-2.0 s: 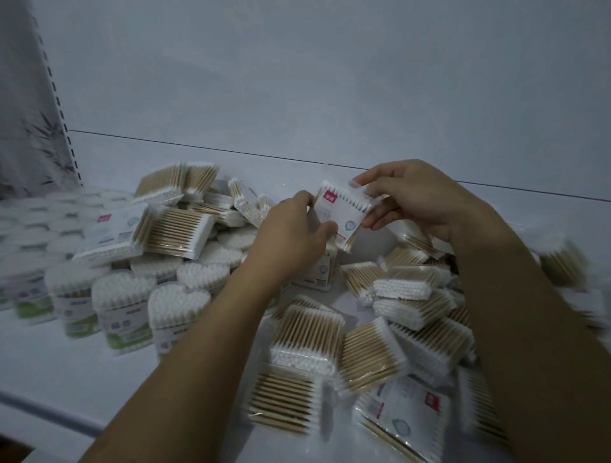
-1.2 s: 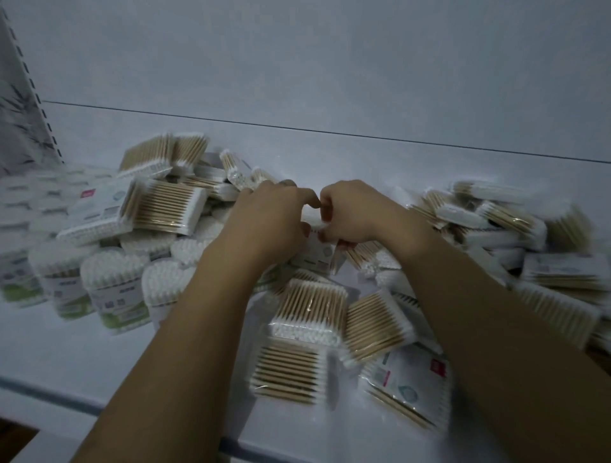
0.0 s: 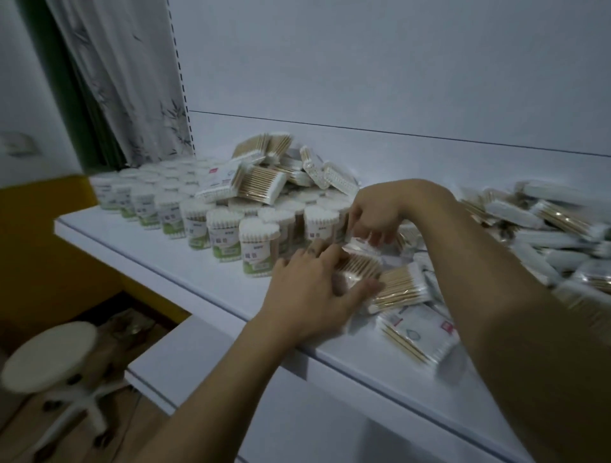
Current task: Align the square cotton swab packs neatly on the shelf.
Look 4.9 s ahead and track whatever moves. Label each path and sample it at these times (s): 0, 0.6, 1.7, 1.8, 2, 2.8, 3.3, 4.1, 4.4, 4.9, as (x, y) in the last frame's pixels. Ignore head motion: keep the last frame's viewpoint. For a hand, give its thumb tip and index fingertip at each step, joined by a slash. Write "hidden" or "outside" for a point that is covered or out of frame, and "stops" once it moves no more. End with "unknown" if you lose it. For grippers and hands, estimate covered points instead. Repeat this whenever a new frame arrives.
square cotton swab pack: (372, 224) (388, 222) (388, 222) (388, 222) (388, 222) hidden hidden hidden hidden hidden
square cotton swab pack: (358, 266) (352, 263) (366, 208) (367, 211) (346, 182) (370, 231) (368, 234) (392, 242) stops
square cotton swab pack: (348, 256) (348, 256) (348, 256) (348, 256) (348, 256) (348, 275) (349, 274) (334, 201) (341, 190) (362, 213)
left hand: (382, 279)/(351, 262) (359, 279)/(343, 264) (346, 203)/(346, 214) (346, 197)/(354, 208) (330, 188)/(336, 198) (366, 263)/(345, 257) (378, 282)/(342, 257) (300, 179)/(311, 207) (330, 195)/(326, 201) (345, 188)/(320, 173)
right hand: (358, 233)/(354, 236) (362, 256)/(375, 251) (369, 184)/(366, 186) (367, 189)/(355, 174) (359, 184)/(350, 158) (367, 218)/(367, 205) (369, 219)/(370, 206) (349, 178)/(330, 183) (350, 181)/(341, 165) (351, 209)/(344, 189)

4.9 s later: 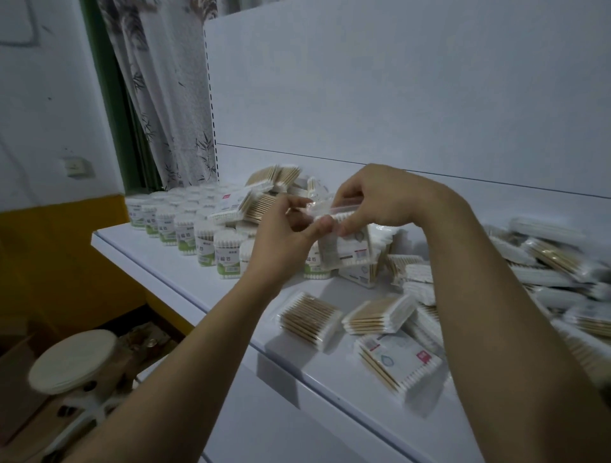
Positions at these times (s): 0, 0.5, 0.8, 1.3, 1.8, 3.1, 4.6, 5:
square cotton swab pack: (344, 241) (356, 268) (358, 269) (360, 265) (360, 268) hidden hidden hidden
square cotton swab pack: (310, 319) (318, 316) (314, 312) (309, 260) (310, 238) (346, 270) (339, 292) (339, 292)
square cotton swab pack: (379, 314) (379, 314) (379, 314) (379, 314) (379, 314) (379, 314) (337, 252) (329, 254)
left hand: (330, 217)/(310, 203) (349, 322)/(322, 283) (339, 326)/(312, 271) (298, 240)/(327, 251) (328, 245)/(322, 233) (360, 296)/(359, 262) (327, 266)/(315, 260) (315, 250)/(320, 236)
right hand: (335, 236)/(331, 219) (351, 262)/(360, 242) (354, 265)/(359, 240) (354, 241)/(356, 227) (328, 230)/(319, 206) (351, 255)/(365, 246) (360, 252)/(373, 216) (325, 269)/(343, 205)

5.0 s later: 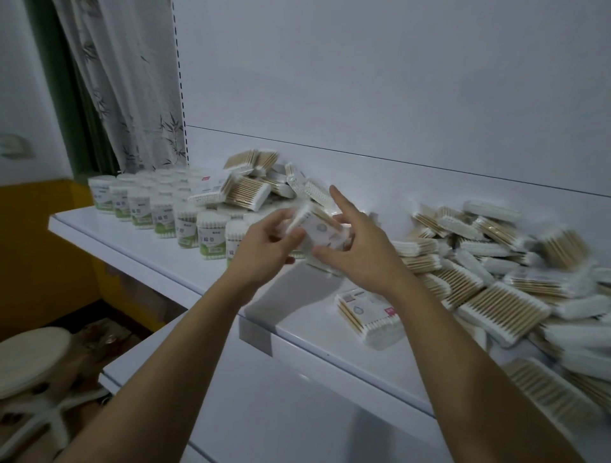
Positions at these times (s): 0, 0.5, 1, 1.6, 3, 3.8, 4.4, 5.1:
square cotton swab pack: (316, 230) (317, 261) (323, 258) (328, 254) hidden hidden hidden hidden
square cotton swab pack: (370, 313) (370, 313) (370, 313) (378, 308) (317, 256) (320, 265) stops
left hand: (302, 227)/(306, 215) (314, 245)/(297, 222) (323, 263)/(318, 238) (378, 317)/(358, 290) (324, 269)/(299, 225) (319, 258)/(306, 207) (378, 227)/(377, 208) (369, 213)/(367, 202)
right hand: (312, 244)/(327, 185) (326, 255)/(330, 235) (333, 243)/(339, 234) (366, 275)/(349, 271) (319, 260)/(330, 223) (328, 254)/(338, 216) (387, 241)/(389, 218) (371, 236)/(388, 227)

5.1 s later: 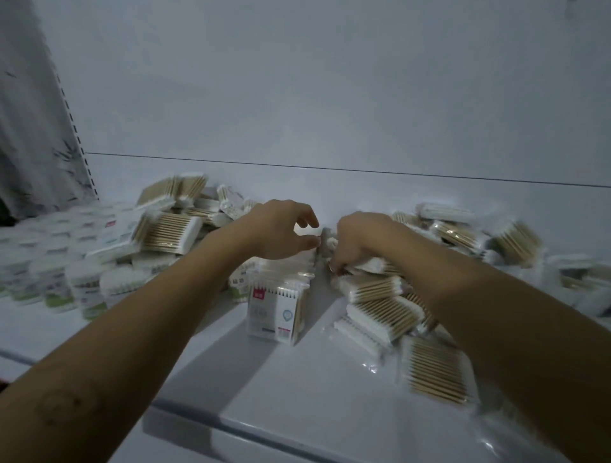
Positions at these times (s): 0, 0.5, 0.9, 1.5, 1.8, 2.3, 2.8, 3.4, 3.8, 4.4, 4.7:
square cotton swab pack: (333, 250) (351, 197) (332, 174) (317, 190) (319, 190) (319, 196) (349, 216) (339, 248) (335, 245) stops
square cotton swab pack: hidden hidden hidden hidden hidden (374, 270) (364, 266) (364, 266) (358, 268) (349, 189) (325, 170)
square cotton swab pack: (370, 287) (370, 287) (370, 287) (370, 287) (348, 286) (325, 305) stops
left hand: (322, 239)/(317, 224) (341, 207)/(342, 163) (336, 180)/(319, 177) (321, 191)/(311, 188) (325, 191)/(315, 190) (324, 199)/(310, 198) (324, 212)/(318, 191) (311, 226)/(318, 219) (320, 224)/(328, 217) (329, 200)/(325, 195) (308, 178)/(302, 181)
right hand: (328, 261)/(345, 247) (359, 170)/(365, 187) (363, 195)/(364, 201) (337, 253)/(347, 251) (331, 263)/(336, 251) (343, 293)/(353, 286) (351, 200)/(349, 192) (348, 230)/(347, 223) (372, 288)/(347, 258) (343, 147)/(356, 186) (322, 153)/(330, 137)

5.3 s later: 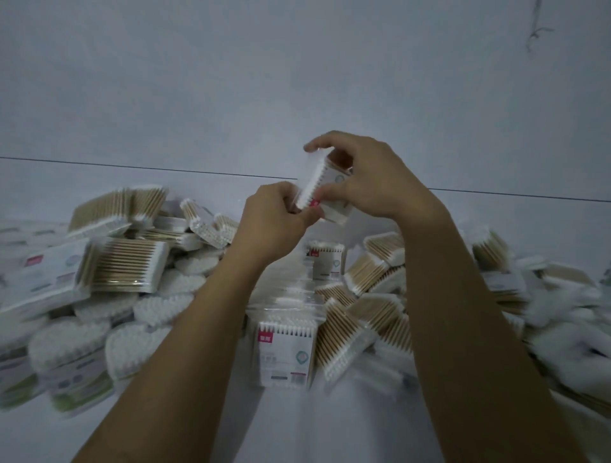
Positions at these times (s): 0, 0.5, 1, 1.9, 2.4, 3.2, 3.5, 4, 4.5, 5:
square cotton swab pack: (327, 190) (343, 241) (324, 260) (329, 270) (329, 270) (329, 270) (329, 270) (329, 270) (329, 270) hidden
square cotton swab pack: (366, 272) (366, 272) (366, 272) (366, 272) (366, 254) (365, 219) (344, 211) (342, 182) (344, 220) (343, 255)
left hand: (323, 206)/(307, 213) (303, 232)/(301, 226) (307, 238)/(303, 233) (330, 239)/(331, 232) (320, 246)/(328, 246) (331, 213)/(318, 183) (352, 217)/(330, 183) (336, 204)/(292, 164) (332, 216)/(317, 179) (315, 234)/(307, 228)
right hand: (315, 194)/(308, 152) (339, 227)/(334, 219) (332, 252)/(335, 246) (344, 231)/(341, 221) (340, 279)/(325, 277) (376, 217)/(357, 206) (357, 199)/(337, 186) (358, 176)/(349, 136) (340, 217)/(327, 174) (340, 250)/(336, 231)

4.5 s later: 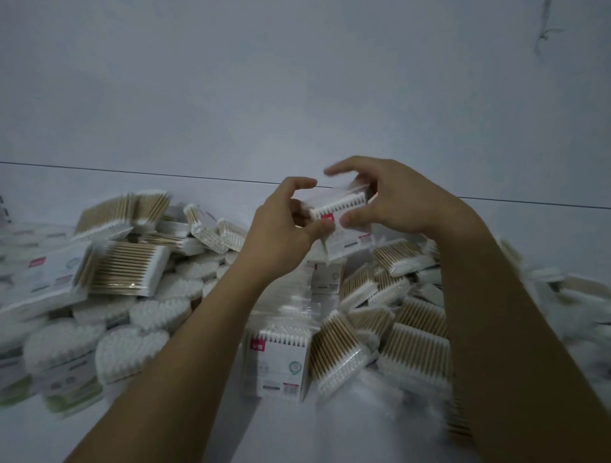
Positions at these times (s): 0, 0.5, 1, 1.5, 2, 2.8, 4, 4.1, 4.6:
square cotton swab pack: (342, 225) (344, 261) (328, 273) (326, 284) (327, 283) (327, 283) hidden hidden hidden
square cotton swab pack: (358, 286) (358, 286) (358, 286) (358, 286) (353, 289) (355, 261) (330, 293) (331, 294) hidden
left hand: (331, 221)/(317, 183) (314, 239)/(308, 233) (312, 246)/(312, 241) (317, 247)/(320, 238) (332, 249)/(335, 241) (344, 243)/(336, 228) (322, 255)/(324, 248) (324, 257)/(327, 249) (328, 267)/(330, 256)
right hand: (339, 222)/(326, 178) (341, 256)/(338, 237) (328, 266)/(327, 242) (328, 267)/(322, 256) (363, 299)/(353, 267) (363, 237)/(353, 228) (329, 279)/(335, 267) (331, 279)/(334, 265) (320, 339)/(327, 304)

